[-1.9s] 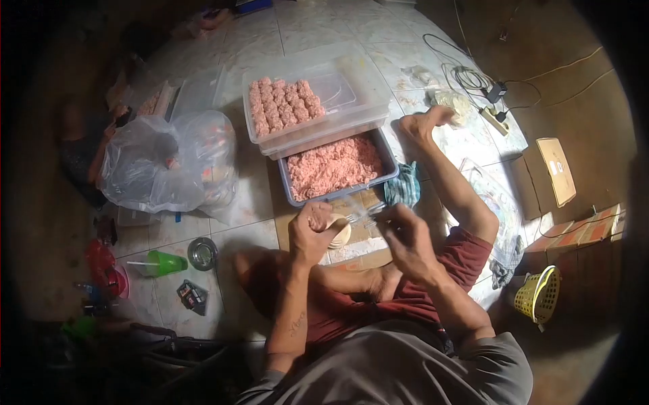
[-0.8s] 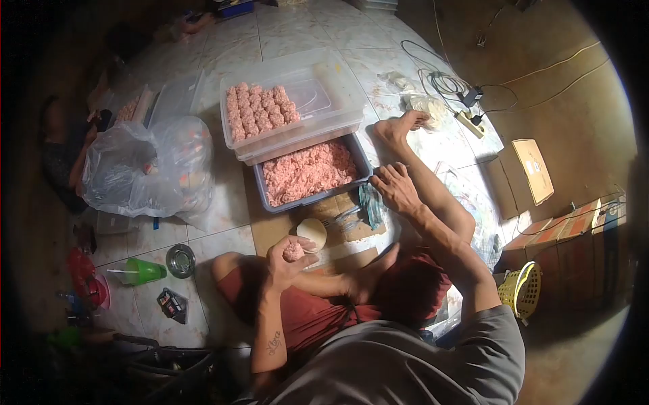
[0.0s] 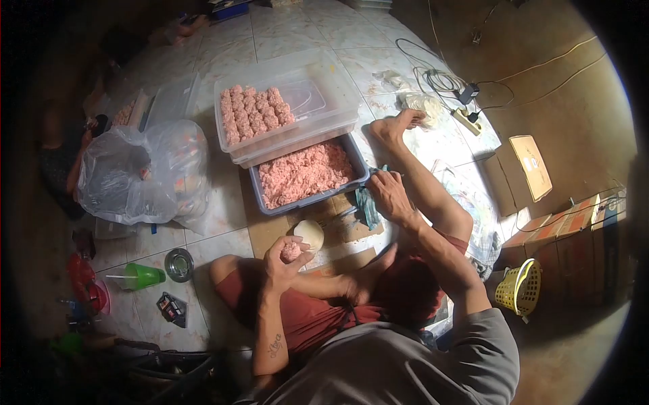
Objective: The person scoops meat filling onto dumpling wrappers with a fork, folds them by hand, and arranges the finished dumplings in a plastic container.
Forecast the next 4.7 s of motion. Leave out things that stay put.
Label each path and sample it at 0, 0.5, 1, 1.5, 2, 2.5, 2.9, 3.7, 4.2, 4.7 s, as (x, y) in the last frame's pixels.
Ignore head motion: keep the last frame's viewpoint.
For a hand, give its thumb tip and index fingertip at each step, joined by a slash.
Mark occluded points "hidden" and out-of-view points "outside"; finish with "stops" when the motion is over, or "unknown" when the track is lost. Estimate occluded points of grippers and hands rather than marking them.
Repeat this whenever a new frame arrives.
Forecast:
metal fork: (350, 185) (341, 192) (356, 220) (340, 179) (334, 176) (328, 172) (324, 169) (353, 174) (330, 194) (314, 173)
meat dumpling with round wrapper: (291, 250) (290, 254) (290, 247) (285, 242) (275, 153) (249, 85) stops
left hand: (309, 254)/(300, 243) (316, 257)/(304, 250) (318, 247)/(302, 240) (308, 247)/(296, 238) (240, 201)/(242, 189) (221, 198)/(226, 195) (217, 201)/(226, 195) (249, 221)/(296, 206) (239, 222)/(282, 192) (315, 235)/(305, 230)
right hand: (374, 189)/(370, 182) (353, 200)/(356, 192) (370, 219)/(370, 216) (354, 190)/(355, 187) (269, 158)/(273, 148) (244, 81)/(253, 80) (238, 60)/(256, 66) (350, 173)/(357, 167) (346, 203)/(343, 198) (329, 170)/(325, 164)

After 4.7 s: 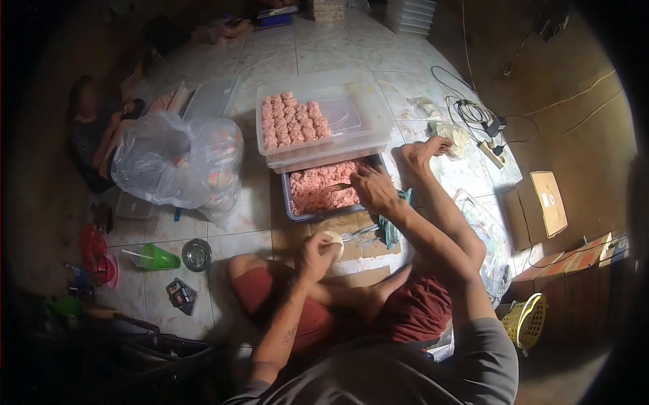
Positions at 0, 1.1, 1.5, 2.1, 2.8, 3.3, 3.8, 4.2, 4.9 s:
metal fork: (344, 186) (314, 194) (338, 182) (323, 241) (302, 201) (305, 187) (334, 227) (332, 237) (332, 223)
meat dumpling with round wrapper: (331, 243) (325, 245) (318, 226) (285, 238) (304, 253) (305, 252) (304, 246) (313, 247) (327, 242)
left hand: (336, 245)/(328, 239) (334, 249)/(328, 245) (310, 214)/(313, 210) (255, 232)/(288, 212) (283, 235)/(314, 237) (284, 233)/(315, 236) (275, 224)/(320, 224) (281, 225)/(324, 228) (292, 226)/(320, 218)
right hand: (358, 186)/(355, 180) (322, 190)/(326, 190) (351, 182)/(346, 180) (338, 242)/(330, 236) (310, 195)/(312, 194) (317, 183)/(316, 184) (352, 238)/(336, 229) (350, 246)/(338, 235) (335, 241)/(336, 235)

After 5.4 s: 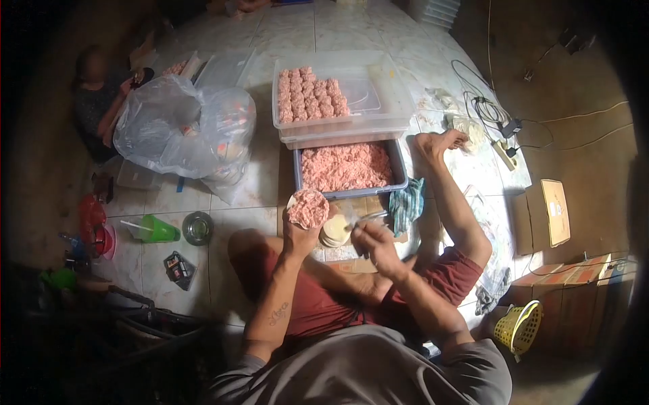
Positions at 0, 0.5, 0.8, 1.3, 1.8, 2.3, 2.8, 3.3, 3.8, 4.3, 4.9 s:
metal fork: (360, 231) (356, 227) (341, 227) (344, 234) (345, 232) (359, 236) (359, 230) (354, 188) (364, 235) (362, 232) (360, 203)
meat dumpling with round wrapper: (307, 209) (306, 213) (323, 218) (329, 224) (331, 224) (316, 220) (313, 219) (328, 229) (340, 226) (327, 222) (327, 233)
left hand: (330, 216)/(323, 206) (338, 219)/(318, 208) (345, 225)/(330, 212) (350, 232)/(336, 216) (356, 233)/(340, 216) (341, 234)/(329, 210) (338, 229)/(323, 209) (346, 239)/(333, 223) (352, 231)/(342, 224) (349, 232)/(337, 222) (351, 251)/(341, 229)
right hand: (357, 227)/(350, 229) (360, 231)/(352, 232) (350, 235)/(342, 233) (348, 243)/(339, 239) (351, 246)/(345, 239) (363, 249)/(353, 245) (372, 244)/(368, 231) (363, 206)/(363, 205) (380, 241)/(377, 236) (386, 241)/(380, 236) (363, 213)/(362, 211)

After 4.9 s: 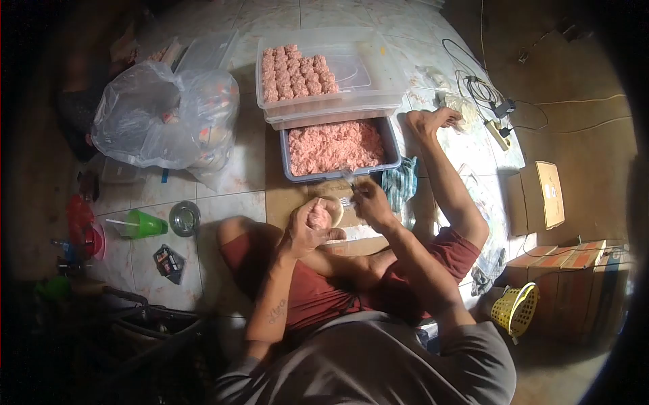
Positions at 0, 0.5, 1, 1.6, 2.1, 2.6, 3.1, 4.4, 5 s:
metal fork: (352, 184) (350, 212) (357, 206) (352, 203) (342, 159) (334, 218) (379, 152) hidden (371, 153)
meat dumpling with round wrapper: (318, 218) (327, 207) (313, 213) (312, 205) (291, 228) (315, 211) (308, 201) (306, 56) (306, 56)
meat dumpling with round wrapper: hidden hidden hidden hidden hidden hidden hidden (312, 199) (334, 210)
left hand: (345, 236)/(333, 212) (339, 210)/(332, 199) (336, 220)/(325, 211) (332, 211)/(321, 205) (318, 234)/(309, 222) (338, 213)/(326, 208) (333, 215)/(320, 200) (230, 164)/(237, 168) (343, 218)/(337, 203)
right hand: (356, 194)/(355, 192) (370, 219)/(366, 217) (361, 216)/(356, 209) (372, 216)/(365, 208) (352, 174)/(351, 167) (362, 228)/(357, 221) (388, 166)/(388, 160) (310, 27)/(317, 30) (385, 130)/(393, 130)

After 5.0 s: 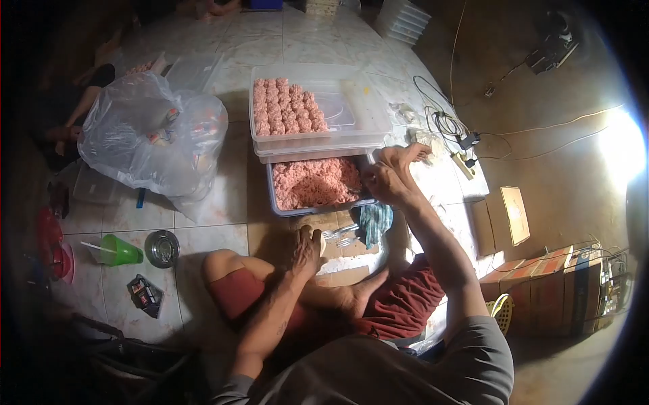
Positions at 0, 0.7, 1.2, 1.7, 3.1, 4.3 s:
metal fork: (359, 189) (321, 178) (303, 175) (306, 172) (334, 228) (336, 223)
meat dumpling with round wrapper: (316, 243) (317, 240) (325, 240) (321, 241) (310, 227) (289, 236)
left hand: (327, 250)/(320, 236) (323, 241)/(313, 242) (328, 240)/(321, 232) (321, 231)/(317, 230) (273, 211)/(323, 197) (247, 226)/(297, 195)
right hand: (373, 169)/(379, 169) (335, 172)/(337, 172) (309, 175)/(307, 175) (311, 170)/(310, 174) (345, 242)/(342, 231) (356, 234)/(352, 230)

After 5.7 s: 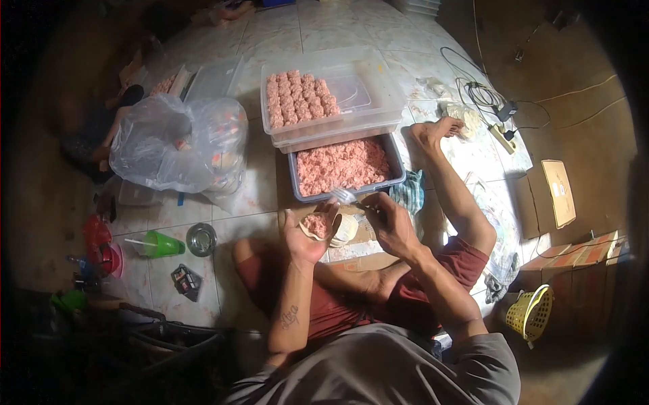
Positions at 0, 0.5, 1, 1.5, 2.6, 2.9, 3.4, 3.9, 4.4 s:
metal fork: (354, 202) (341, 242) (342, 227) (347, 235) (353, 227) (345, 236) (347, 201) (353, 222) (347, 225)
meat dumpling with round wrapper: (315, 226) (322, 227) (317, 227) (323, 233) (334, 241) (331, 240) (339, 233) (324, 215) (329, 223)
left hand: (283, 207)/(325, 195) (288, 208)/(335, 197) (279, 218)/(321, 196) (299, 212)/(338, 213) (307, 207)/(352, 227) (305, 212)/(345, 224) (319, 215)/(331, 204) (348, 217)/(333, 210) (358, 225)/(342, 213)
right hand: (369, 211)/(366, 204) (362, 243)/(348, 238) (360, 233)/(351, 225) (364, 239)/(352, 232) (369, 230)/(366, 226) (370, 245)/(364, 238) (338, 226)/(334, 225) (362, 232)/(352, 227) (362, 238)/(355, 233)

